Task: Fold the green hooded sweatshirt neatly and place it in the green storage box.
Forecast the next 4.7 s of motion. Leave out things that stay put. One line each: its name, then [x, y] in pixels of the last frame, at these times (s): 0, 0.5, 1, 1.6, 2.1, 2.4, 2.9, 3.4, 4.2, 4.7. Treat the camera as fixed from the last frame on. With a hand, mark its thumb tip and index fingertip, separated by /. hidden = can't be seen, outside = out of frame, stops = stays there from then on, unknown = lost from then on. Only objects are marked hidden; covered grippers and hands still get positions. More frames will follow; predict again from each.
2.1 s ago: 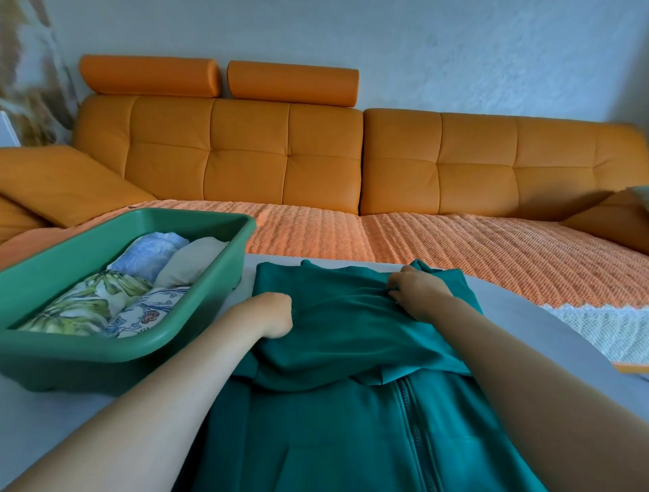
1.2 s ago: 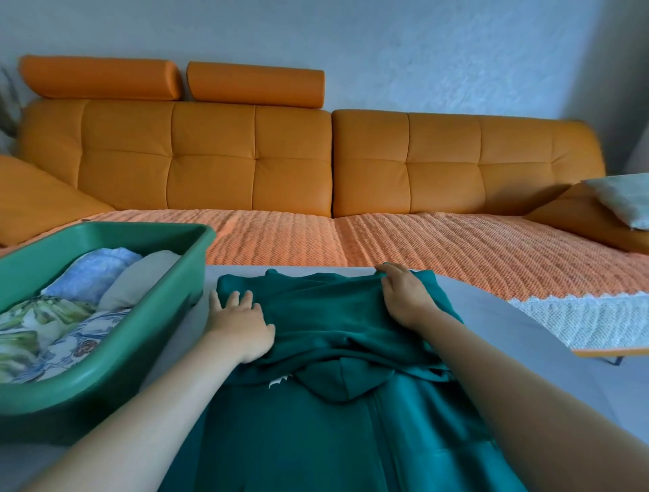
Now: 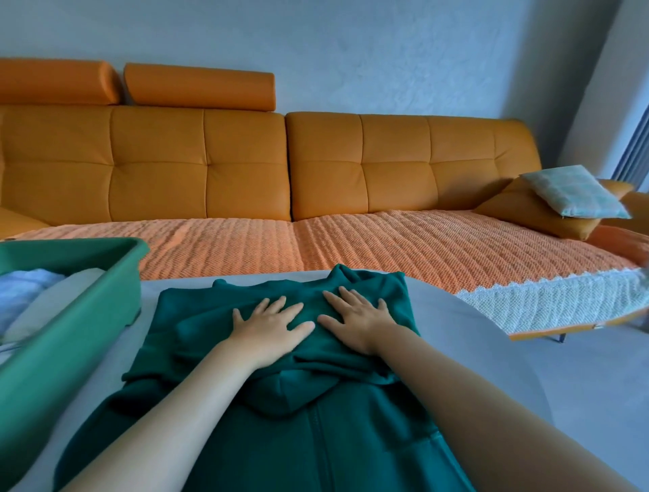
green hooded sweatshirt: [279, 391] [280, 425] [292, 394] [281, 398] [295, 365] [309, 367] [337, 345] [321, 345] [328, 340] [318, 369]
left hand: [314, 321]/[301, 300] [249, 402]/[236, 344] [247, 337]/[248, 306] [179, 334]/[172, 320] [195, 303]/[188, 276] [222, 282]/[234, 243] [337, 297]/[335, 258] [309, 289]/[302, 257] [301, 263]/[286, 249] [297, 308]/[292, 286]
right hand: [319, 314]/[325, 293] [251, 367]/[261, 330] [266, 321]/[275, 297] [271, 317]/[263, 300] [254, 311]/[249, 305] [257, 313]/[253, 312] [342, 258]/[344, 251] [321, 271]/[312, 257] [330, 282]/[323, 270] [318, 304]/[324, 278]

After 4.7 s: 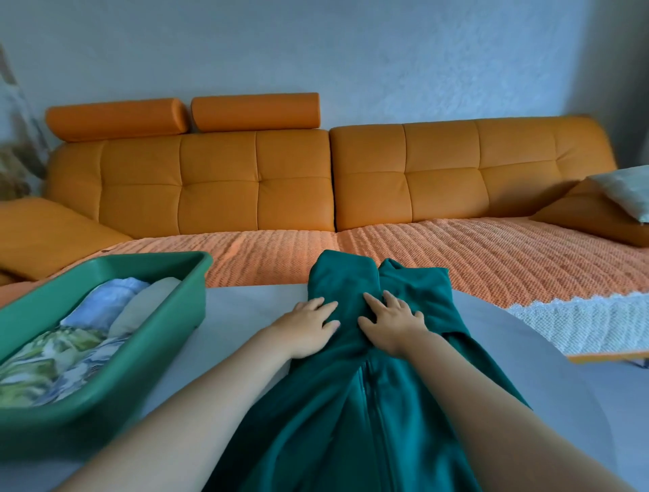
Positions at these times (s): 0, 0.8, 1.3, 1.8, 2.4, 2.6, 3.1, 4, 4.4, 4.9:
green hooded sweatshirt: [360, 377] [345, 385] [333, 392] [342, 391] [328, 399] [326, 406] [335, 408] [345, 414] [341, 416] [330, 426]
left hand: [340, 318]/[335, 297] [308, 356]/[297, 306] [264, 342]/[254, 325] [214, 398]/[206, 388] [198, 320]/[198, 331] [285, 347]/[288, 329] outside/[296, 427] outside/[307, 441] [237, 470]/[275, 431] outside
right hand: [360, 315]/[366, 290] [303, 332]/[333, 298] [309, 366]/[323, 323] [267, 418]/[257, 372] [271, 441]/[242, 406] [325, 372]/[303, 379] [305, 440]/[307, 418] [372, 405]/[322, 375] [302, 461]/[330, 431] outside

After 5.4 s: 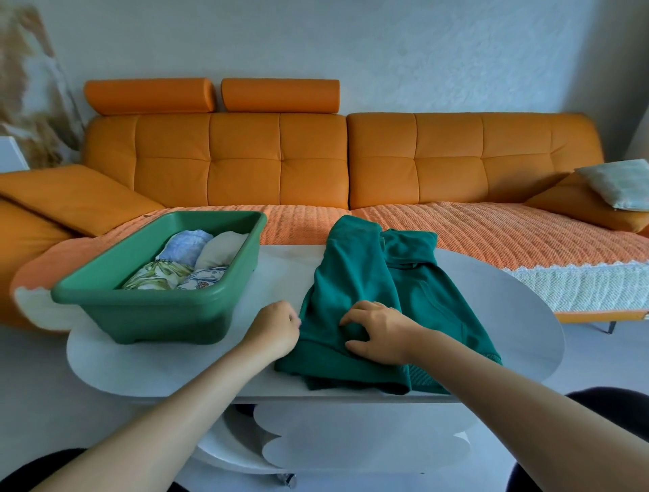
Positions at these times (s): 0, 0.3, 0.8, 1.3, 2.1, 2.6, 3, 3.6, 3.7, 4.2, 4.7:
green hooded sweatshirt: [377, 309] [374, 310] [376, 312] [375, 312] [371, 328] [383, 355] [377, 330] [373, 317] [375, 316] [375, 311] [341, 301]
left hand: [286, 322]/[288, 327] [266, 351]/[276, 358] [308, 401]/[335, 351] [279, 338]/[317, 344] [342, 361]/[339, 315] [342, 357]/[334, 357] [372, 261]/[369, 249] [361, 260]/[366, 249] [363, 262]/[365, 248] [360, 255]/[360, 237] [315, 249]/[312, 243]
right hand: [345, 342]/[340, 322] [343, 328]/[344, 307] [345, 341]/[343, 312] [372, 394]/[342, 340] [364, 360]/[361, 312] [376, 350]/[371, 346] [406, 268]/[400, 256] [409, 263]/[419, 267] [410, 265]/[411, 255] [394, 251]/[390, 244] [332, 255]/[318, 244]

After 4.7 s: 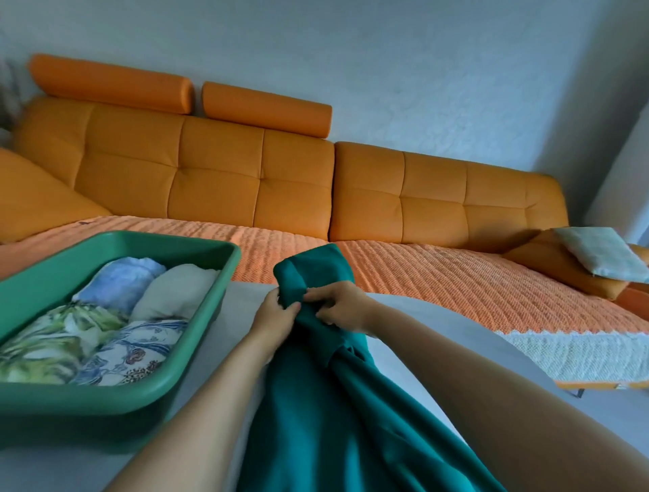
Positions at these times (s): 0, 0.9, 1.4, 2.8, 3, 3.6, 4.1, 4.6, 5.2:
green hooded sweatshirt: [330, 377] [319, 374] [314, 378] [365, 407] [365, 412] [342, 402] [322, 405] [324, 398] [299, 399]
left hand: [301, 303]/[297, 293] [293, 296]/[303, 279] [294, 305]/[299, 290] [380, 429]/[359, 359] [381, 440]/[362, 381] [348, 396]/[321, 373] [275, 366]/[275, 362] [293, 311]/[291, 316] [265, 349]/[252, 331]
right hand: [322, 315]/[305, 297] [298, 293]/[307, 287] [292, 377]/[315, 317] [390, 375]/[403, 357] [407, 363]/[413, 347] [355, 390]/[347, 351] [337, 386]/[336, 348] [337, 350]/[342, 323] [293, 410]/[295, 365]

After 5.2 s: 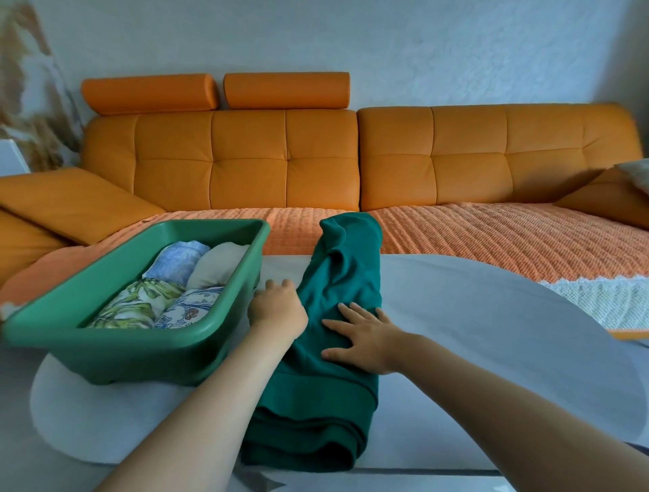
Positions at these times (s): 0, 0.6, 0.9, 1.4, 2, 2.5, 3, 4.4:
green hooded sweatshirt: [330, 345] [346, 336] [364, 324] [345, 329] [345, 330] [348, 331] [383, 330] [385, 304]
left hand: [296, 306]/[285, 292] [309, 314]/[301, 333] [349, 319]/[321, 333] [279, 341]/[273, 328] [335, 348]/[334, 321] [346, 358]/[355, 337] [338, 360]/[367, 341] [355, 354]/[386, 334]
right hand: [322, 351]/[324, 318] [331, 405]/[339, 326] [352, 385]/[351, 316] [347, 355]/[345, 326] [379, 363]/[349, 338] [371, 383]/[345, 365] [435, 346]/[416, 327] [438, 369]/[409, 336]

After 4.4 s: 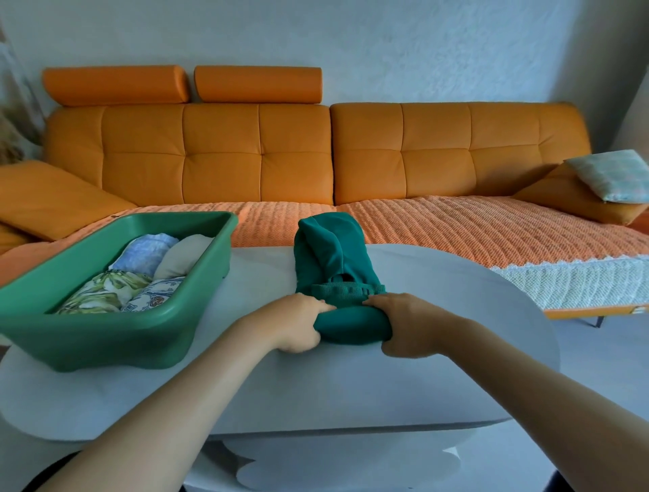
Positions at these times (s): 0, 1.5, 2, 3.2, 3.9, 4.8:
green hooded sweatshirt: [340, 286] [340, 266] [347, 287] [343, 295] stops
left hand: [311, 331]/[341, 314] [333, 309]/[346, 255] [322, 302]/[341, 257] [304, 236]/[316, 232] [305, 246]/[312, 237] [282, 257]/[278, 272]
right hand: [385, 342]/[362, 315] [374, 306]/[357, 255] [387, 293]/[366, 249] [355, 245]/[345, 250] [383, 257]/[395, 242] [402, 260]/[402, 275]

